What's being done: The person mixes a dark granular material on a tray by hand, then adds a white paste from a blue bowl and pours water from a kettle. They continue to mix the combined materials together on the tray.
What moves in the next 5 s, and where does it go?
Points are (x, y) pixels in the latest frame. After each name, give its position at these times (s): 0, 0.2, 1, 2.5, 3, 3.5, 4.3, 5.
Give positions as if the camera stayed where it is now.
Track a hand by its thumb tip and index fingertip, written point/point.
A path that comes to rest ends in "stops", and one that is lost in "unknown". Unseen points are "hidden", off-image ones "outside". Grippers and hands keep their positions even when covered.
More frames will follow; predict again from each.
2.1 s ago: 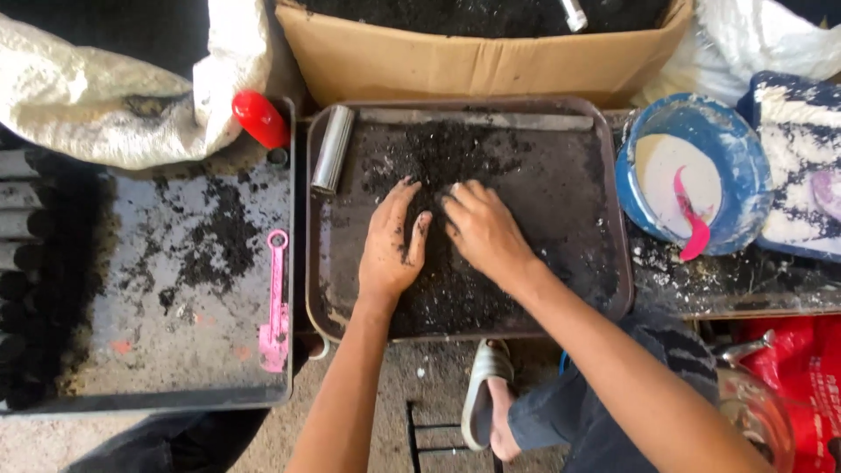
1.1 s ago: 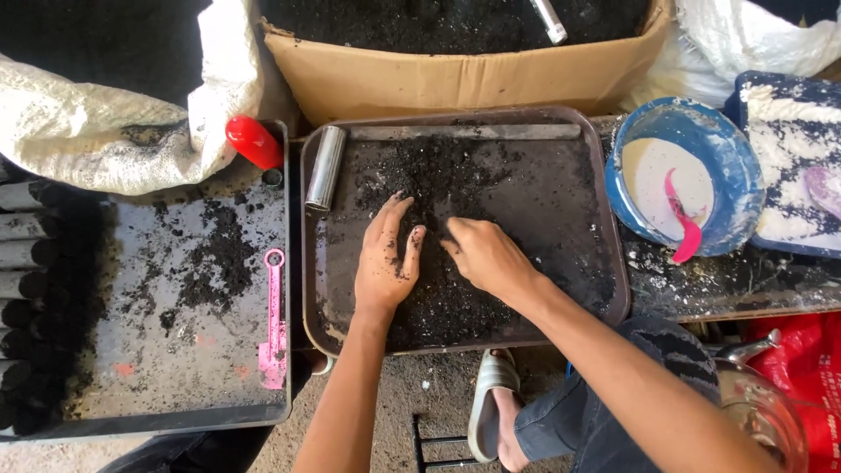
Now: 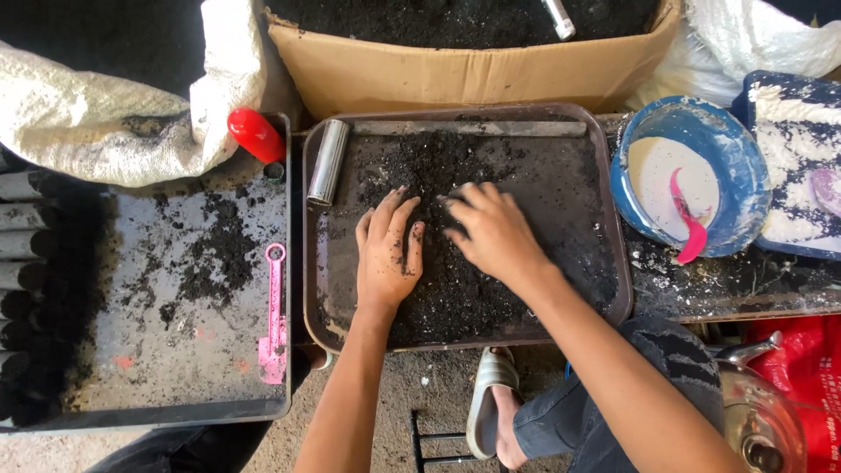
right hand: (452, 232)/(449, 216) (446, 225)/(441, 215) (430, 212)/(434, 223) (443, 229)/(443, 230) (477, 231)/(469, 227) (469, 205)/(474, 223) (446, 212)/(442, 213) (437, 226)/(433, 228)

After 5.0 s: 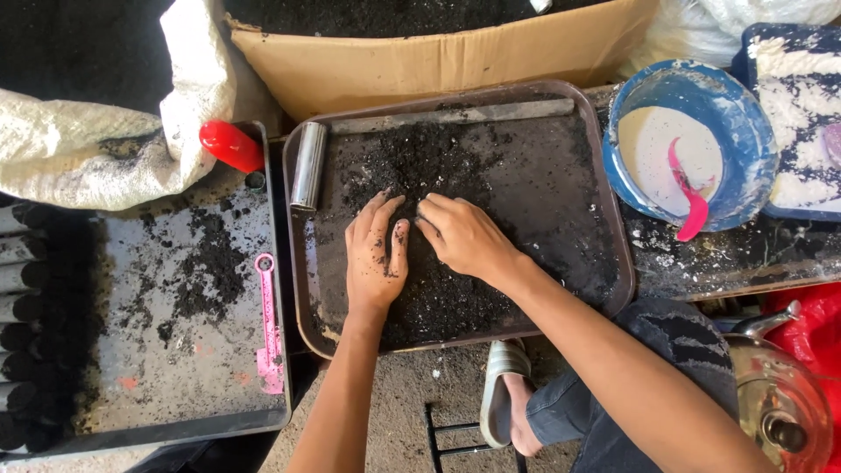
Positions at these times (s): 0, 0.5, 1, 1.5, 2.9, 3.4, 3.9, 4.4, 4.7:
left hand: (403, 220)/(403, 200) (398, 216)/(378, 179) (398, 217)/(389, 183) (399, 215)/(390, 184) (395, 217)/(388, 185) (406, 215)/(393, 180) (415, 228)/(409, 194) (395, 220)/(400, 205) (395, 217)/(396, 218)
right hand: (424, 222)/(421, 224) (463, 205)/(480, 158) (450, 216)/(452, 195) (459, 211)/(457, 200) (477, 247)/(474, 240) (465, 225)/(468, 212) (432, 215)/(437, 205) (416, 212)/(411, 218) (429, 217)/(423, 215)

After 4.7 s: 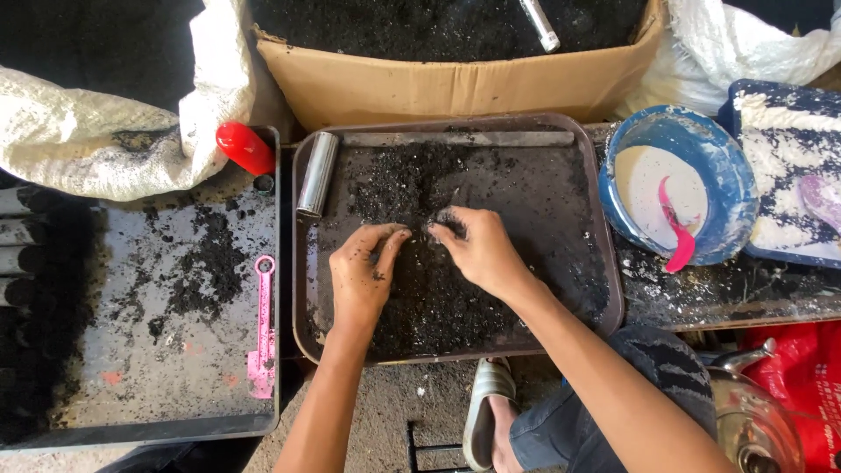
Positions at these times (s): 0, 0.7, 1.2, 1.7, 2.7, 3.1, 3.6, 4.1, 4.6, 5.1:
pile of dark granular material: (423, 250) (423, 251) (425, 250) (426, 251) (429, 248) (431, 250) (442, 251) (428, 245) (437, 246) (435, 242)
left hand: (403, 230)/(405, 232) (409, 234)/(413, 221) (404, 234)/(405, 215) (407, 246)/(410, 241) (422, 251)/(408, 216) (422, 251)/(404, 218) (420, 250)/(404, 220) (405, 246)/(403, 221) stops
right hand: (435, 233)/(429, 231) (434, 224)/(433, 241) (435, 229)/(423, 220) (424, 231)/(424, 249) (438, 243)/(438, 240) (451, 227)/(456, 243) (531, 329)/(542, 285) (428, 279)/(455, 216) (510, 327)/(488, 247) (481, 281)/(495, 243)

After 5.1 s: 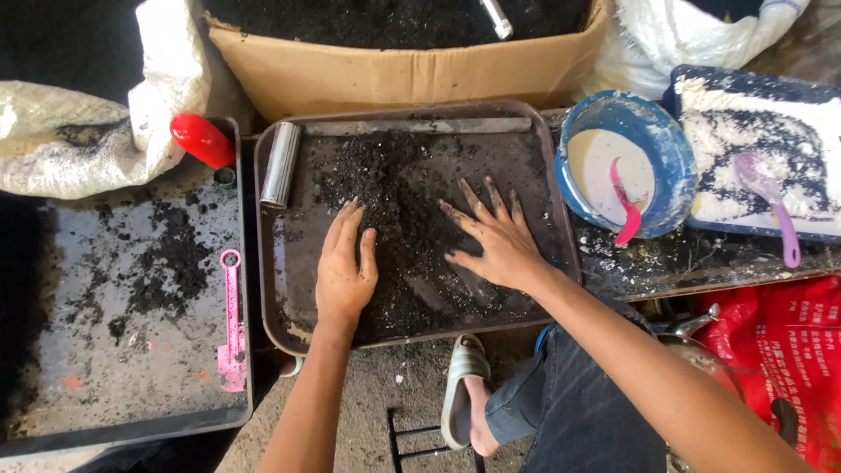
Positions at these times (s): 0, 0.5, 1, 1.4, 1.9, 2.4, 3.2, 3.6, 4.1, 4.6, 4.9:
pile of dark granular material: (401, 226) (400, 228) (396, 226) (382, 222) (388, 226) (376, 236) (379, 228) (382, 228) (379, 234) (380, 227) (382, 224)
left hand: (370, 230)/(363, 210) (369, 230)/(364, 210) (369, 229)/(362, 210) (385, 233)/(355, 197) (382, 234)/(362, 204) (341, 229)/(333, 209) (340, 229)/(335, 203) (340, 229)/(335, 197) (335, 226)/(321, 195) (340, 227)/(330, 195) (342, 227)/(338, 202)
right hand: (447, 261)/(459, 224) (494, 308)/(487, 242) (435, 259)/(425, 195) (409, 251)/(396, 213) (416, 242)/(409, 226) (329, 203)/(334, 181) (356, 241)/(353, 229) (354, 223)/(357, 217) (354, 226)/(344, 181) (382, 271)/(377, 223) (371, 247)/(369, 202)

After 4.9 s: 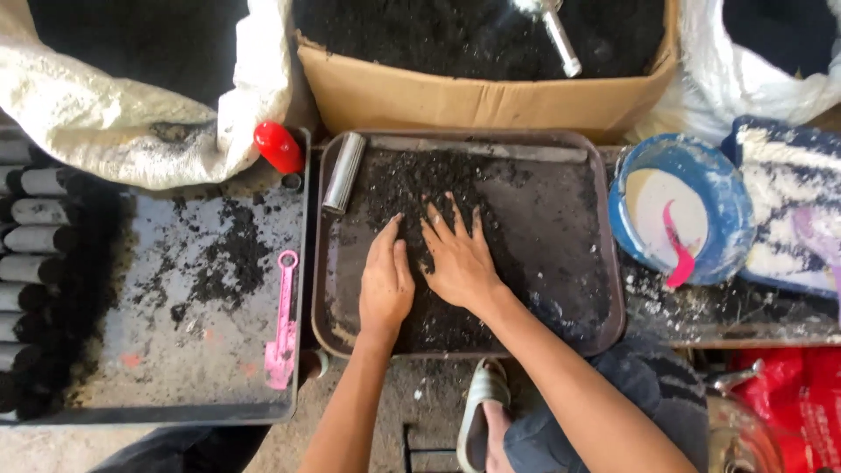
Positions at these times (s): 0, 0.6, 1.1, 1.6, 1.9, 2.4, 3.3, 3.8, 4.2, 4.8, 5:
left hand: (401, 244)/(397, 220) (397, 243)/(397, 224) (398, 245)/(400, 227) (402, 245)/(402, 228) (397, 238)/(389, 212) (406, 243)/(398, 213) (423, 247)/(410, 213) (433, 197)/(414, 171) (413, 273)/(392, 225) (446, 217)/(443, 191) (406, 208)/(408, 182)
right hand: (420, 266)/(423, 222) (447, 240)/(430, 209) (430, 296)/(449, 238) (428, 257)/(439, 225) (463, 204)/(483, 187) (422, 262)/(420, 227) (431, 281)/(435, 228) (503, 279)/(516, 238) (518, 353)/(527, 255) (479, 309)/(484, 228) (464, 352)/(466, 252)

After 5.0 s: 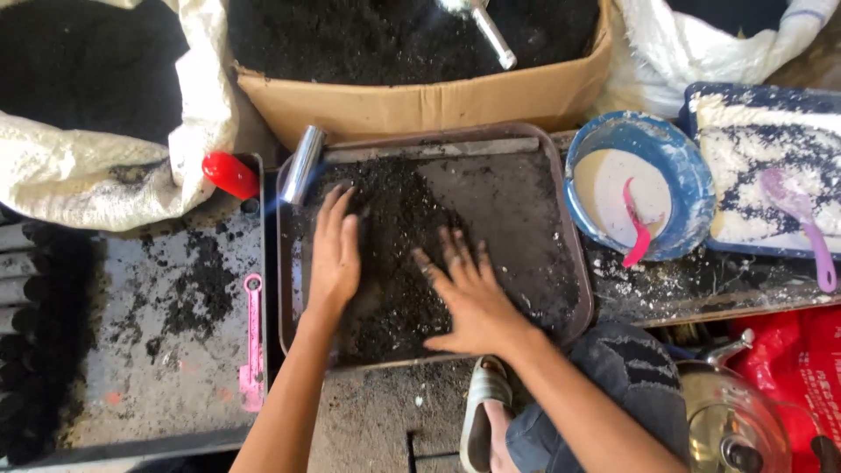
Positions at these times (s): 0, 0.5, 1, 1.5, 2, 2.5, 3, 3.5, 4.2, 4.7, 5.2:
blue plastic bowl: (639, 185) (639, 185) (639, 185) (636, 190) (665, 156) (526, 85) (465, 126) (448, 133) (441, 139) (477, 118) (549, 13)
bright pink plastic spoon: (636, 223) (636, 223) (636, 223) (636, 223) (670, 206) (547, 151) (482, 181) (457, 189) (455, 202) (478, 205) (507, 164)
pile of dark granular material: (392, 256) (393, 250) (421, 251) (414, 241) (399, 249) stops
left hand: (349, 219)/(352, 193) (380, 198)/(363, 173) (426, 241)/(418, 197) (412, 311)/(414, 269) (395, 305)/(405, 271) (434, 251)/(444, 235) (472, 254)/(471, 251) (450, 266)/(456, 267) (457, 279)/(448, 290) (470, 297)/(456, 306) (479, 292)/(464, 293)
right hand: (428, 353)/(416, 253) (391, 283)/(398, 215) (456, 259)/(460, 244) (707, 243)/(733, 265) (729, 209)/(728, 193) (600, 132)/(607, 136) (529, 164)/(528, 203) (495, 163)/(506, 202) (483, 183)/(504, 198) (558, 190)/(571, 193) (612, 123)/(649, 93)

